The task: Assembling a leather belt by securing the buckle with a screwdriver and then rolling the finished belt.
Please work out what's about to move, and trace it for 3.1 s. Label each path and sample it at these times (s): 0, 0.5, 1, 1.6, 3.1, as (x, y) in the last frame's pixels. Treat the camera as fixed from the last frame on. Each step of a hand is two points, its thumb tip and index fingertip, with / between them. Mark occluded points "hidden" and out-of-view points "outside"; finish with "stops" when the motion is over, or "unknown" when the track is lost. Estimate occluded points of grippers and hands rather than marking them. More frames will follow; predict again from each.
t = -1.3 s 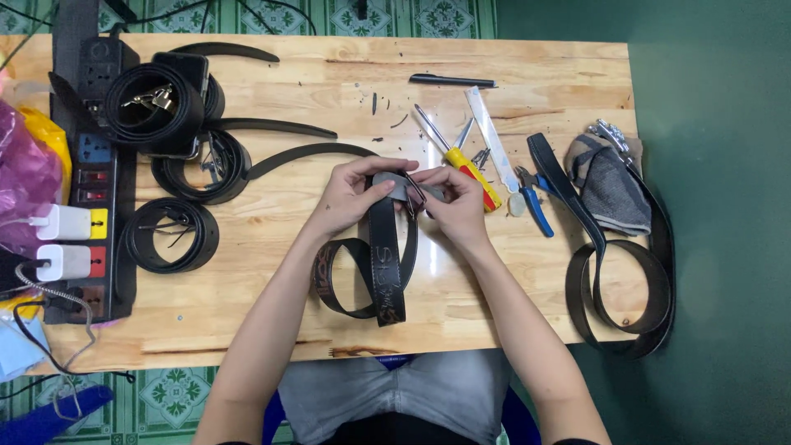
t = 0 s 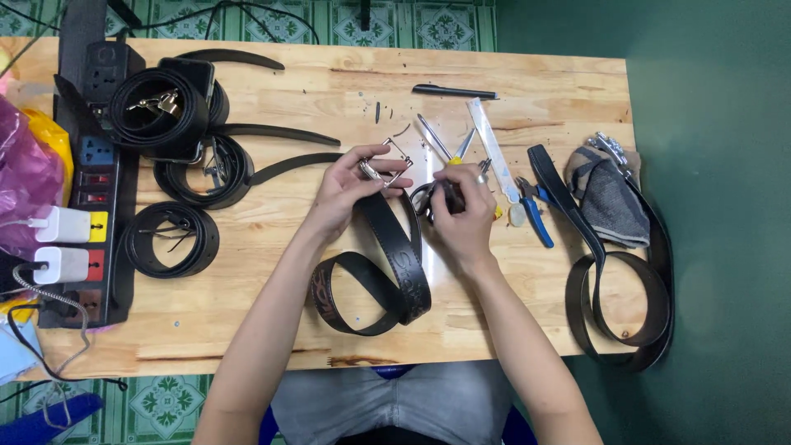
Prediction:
black embossed leather belt: (389, 266) (394, 268) (394, 272) (391, 258) (355, 243)
silver metal belt buckle: (387, 164) (402, 180) (421, 194) hidden (407, 176)
left hand: (386, 183)/(388, 148) (395, 197)/(402, 156) (399, 229)/(404, 167) (387, 189)/(366, 171) (345, 178)/(377, 186)
right hand: (442, 181)/(438, 176) (419, 193)/(423, 169) (452, 173)/(458, 166) (429, 184)/(423, 178) (401, 226)/(412, 194)

